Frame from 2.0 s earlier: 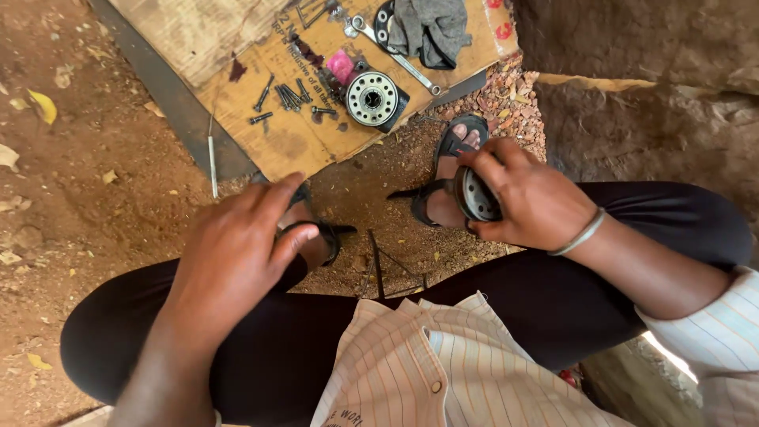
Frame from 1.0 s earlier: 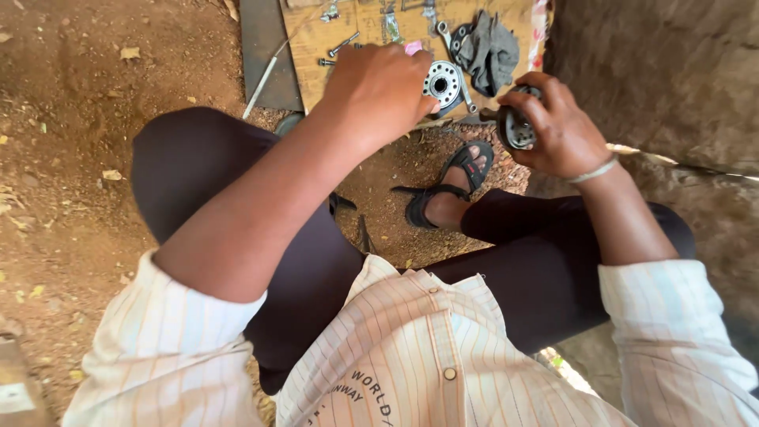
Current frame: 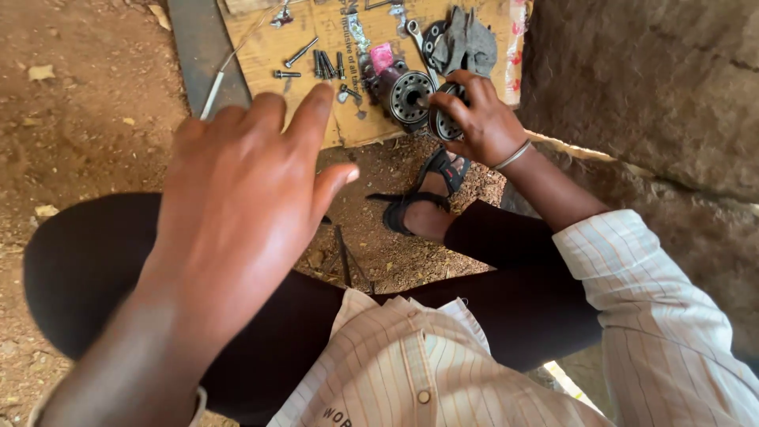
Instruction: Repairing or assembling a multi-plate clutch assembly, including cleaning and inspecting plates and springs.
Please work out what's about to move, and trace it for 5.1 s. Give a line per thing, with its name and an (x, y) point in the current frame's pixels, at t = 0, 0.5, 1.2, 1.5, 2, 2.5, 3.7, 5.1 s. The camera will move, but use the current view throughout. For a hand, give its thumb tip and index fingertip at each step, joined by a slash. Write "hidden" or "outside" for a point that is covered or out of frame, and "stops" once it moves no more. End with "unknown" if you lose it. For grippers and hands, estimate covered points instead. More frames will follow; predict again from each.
thick metal ring with holes and lobed opening: (449, 113) (440, 112) (439, 95) (436, 100) (432, 107) (435, 119) (503, 180) (495, 194)
star-shaped gear with shaft: (439, 108) (430, 106) hidden hidden hidden hidden (502, 182) (493, 197)
left hand: (350, 170)/(314, 92) (362, 173)/(331, 96) (357, 164)/(319, 80) (353, 158)/(318, 80) (387, 138)/(351, 102) (429, 115)/(415, 93) (508, 188)/(491, 134) (494, 206)/(505, 170)
right hand: (447, 146)/(435, 95) (442, 142)/(420, 96) (433, 124)/(417, 96) (429, 119)/(414, 99) (437, 136)/(429, 69) (436, 149)/(440, 82) (555, 189)/(555, 144) (485, 190)/(495, 156)

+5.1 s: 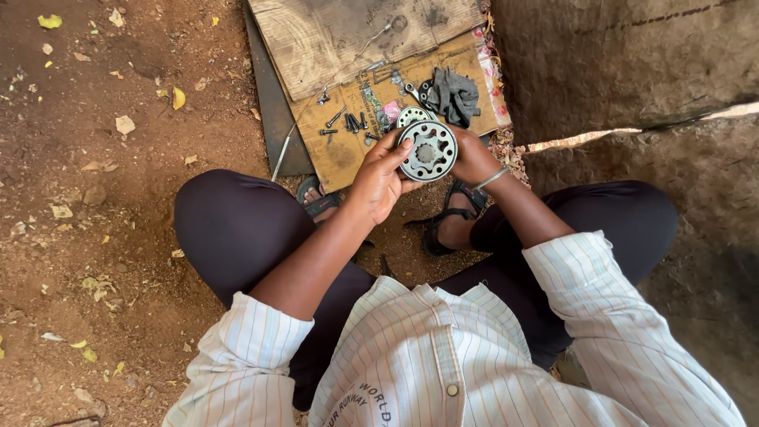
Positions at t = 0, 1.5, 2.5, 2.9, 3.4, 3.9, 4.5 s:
thick metal ring with holes and lobed opening: (426, 151) (418, 151) (424, 155) (425, 154) (423, 152) (410, 158) (411, 153)
star-shaped gear with shaft: (426, 153) (418, 151) (424, 156) (424, 154) (422, 152) (406, 159) (410, 154)
right hand: (432, 161)/(426, 135) (451, 123)/(454, 112) (425, 168)/(422, 151) (424, 165)/(422, 147) (421, 167)/(418, 148) (426, 168)/(414, 143) (443, 133)/(419, 137)

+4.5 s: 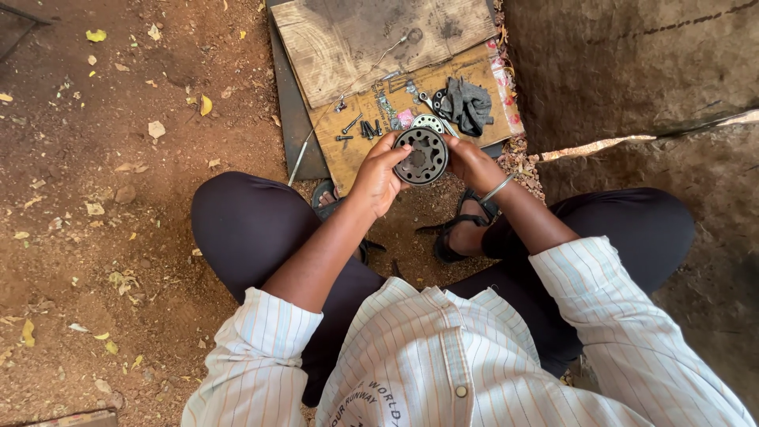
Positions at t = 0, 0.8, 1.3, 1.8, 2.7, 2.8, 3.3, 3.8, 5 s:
left hand: (407, 147)/(412, 134) (417, 158)/(414, 135) (409, 155)/(403, 137) (408, 152)/(400, 136) (417, 159)/(407, 134) (418, 160)/(409, 135) (414, 148)/(412, 139) (405, 144)/(407, 142) (404, 148)/(413, 147)
right hand: (452, 137)/(428, 141) (448, 135)/(432, 132) (420, 170)/(427, 137) (429, 148)/(437, 128) (424, 161)/(430, 137) (427, 160)/(429, 136) (431, 157)/(436, 137) (416, 164)/(431, 127) (414, 195)/(421, 134)

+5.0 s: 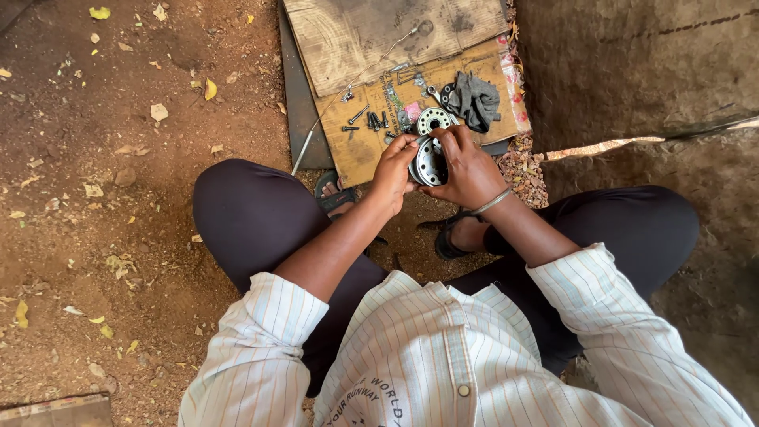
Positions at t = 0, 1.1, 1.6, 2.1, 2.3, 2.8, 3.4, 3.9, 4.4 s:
thick metal ring with holes and lobed opening: (432, 163) (458, 129) (466, 124) (464, 119) (478, 100) (468, 90) (472, 90) stops
flat perforated metal plate: (416, 161) (428, 163) (355, 91) (363, 75) (367, 74) (391, 68) (427, 109) (424, 163) (425, 167)
star-shaped gear with shaft: hidden (425, 165) (355, 93) (361, 77) (365, 76) (389, 70) (420, 109) (438, 160) (434, 164)
left hand: (414, 143)/(423, 143) (423, 145)/(424, 146) (354, 72)/(349, 69) (357, 53)/(353, 57) (365, 54)/(360, 60) (369, 41)/(378, 55) (408, 72)/(419, 84) (420, 128)/(430, 136) (418, 142)/(429, 144)
right hand: (424, 191)/(434, 130) (450, 141)/(460, 113) (445, 135)/(473, 109) (444, 129)/(474, 98) (463, 108)/(493, 74) (453, 103)/(475, 57) (423, 143)/(425, 86) (426, 175)/(432, 143) (427, 181)/(425, 150)

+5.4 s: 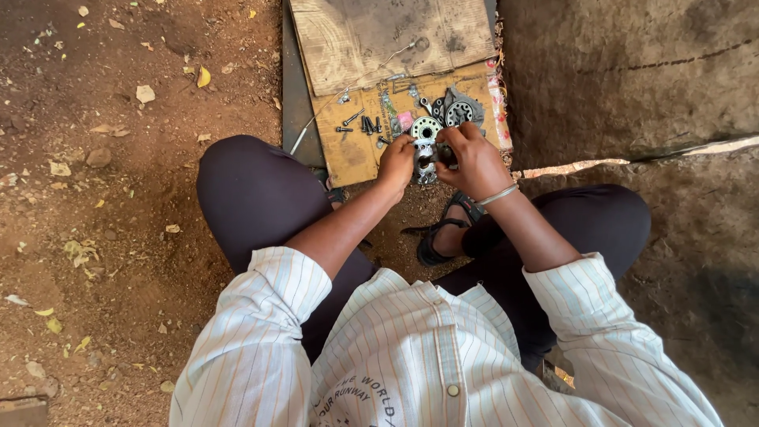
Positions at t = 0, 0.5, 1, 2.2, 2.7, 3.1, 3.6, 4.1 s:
flat perforated metal plate: (425, 160) (405, 137) (366, 36) (386, 23) (390, 23) (389, 24) (396, 28) (397, 31)
star-shaped gear with shaft: (447, 154) (477, 135) (463, 109) (428, 122) stops
left hand: (411, 148)/(420, 143) (393, 122)/(400, 130) (345, 10)/(354, 16) (365, 2)/(372, 23) (369, 5)/(377, 28) (371, 5)/(382, 27) (375, 9)/(380, 33) (378, 13)/(383, 39)
right hand: (440, 164)/(442, 138) (468, 149)/(473, 119) (456, 120)/(458, 98) (429, 132)/(423, 114) (423, 129)/(431, 113) (423, 129)/(434, 120) stops

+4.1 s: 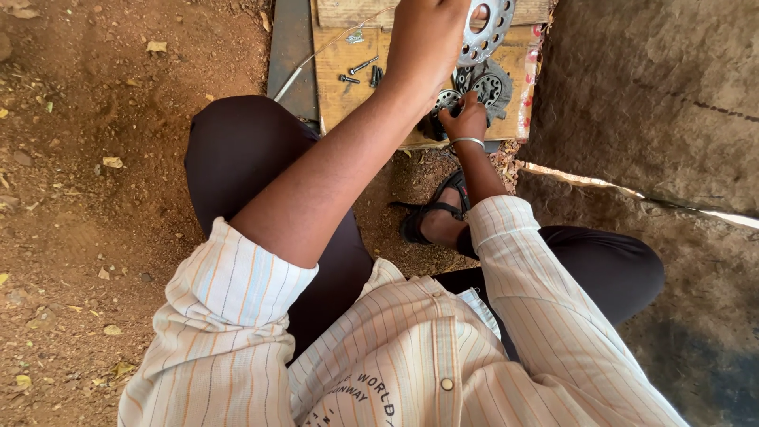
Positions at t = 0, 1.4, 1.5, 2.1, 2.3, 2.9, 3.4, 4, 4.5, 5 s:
flat perforated metal plate: (480, 20) (478, 21) (480, 22) (477, 31) stops
left hand: outside/(457, 22) outside/(460, 22) outside/(462, 32) (466, 10)/(459, 34) (466, 13)/(465, 36) (466, 20)/(462, 42) (470, 19)/(460, 45) (463, 24)/(455, 53) stops
right hand: (444, 110)/(461, 105) (460, 110)/(459, 100) (459, 111)/(456, 99) (455, 116)/(452, 104) (456, 114)/(455, 101) (456, 115)/(455, 101) (456, 111)/(448, 100) (453, 109)/(448, 87) (456, 108)/(453, 94) (453, 104)/(456, 93)

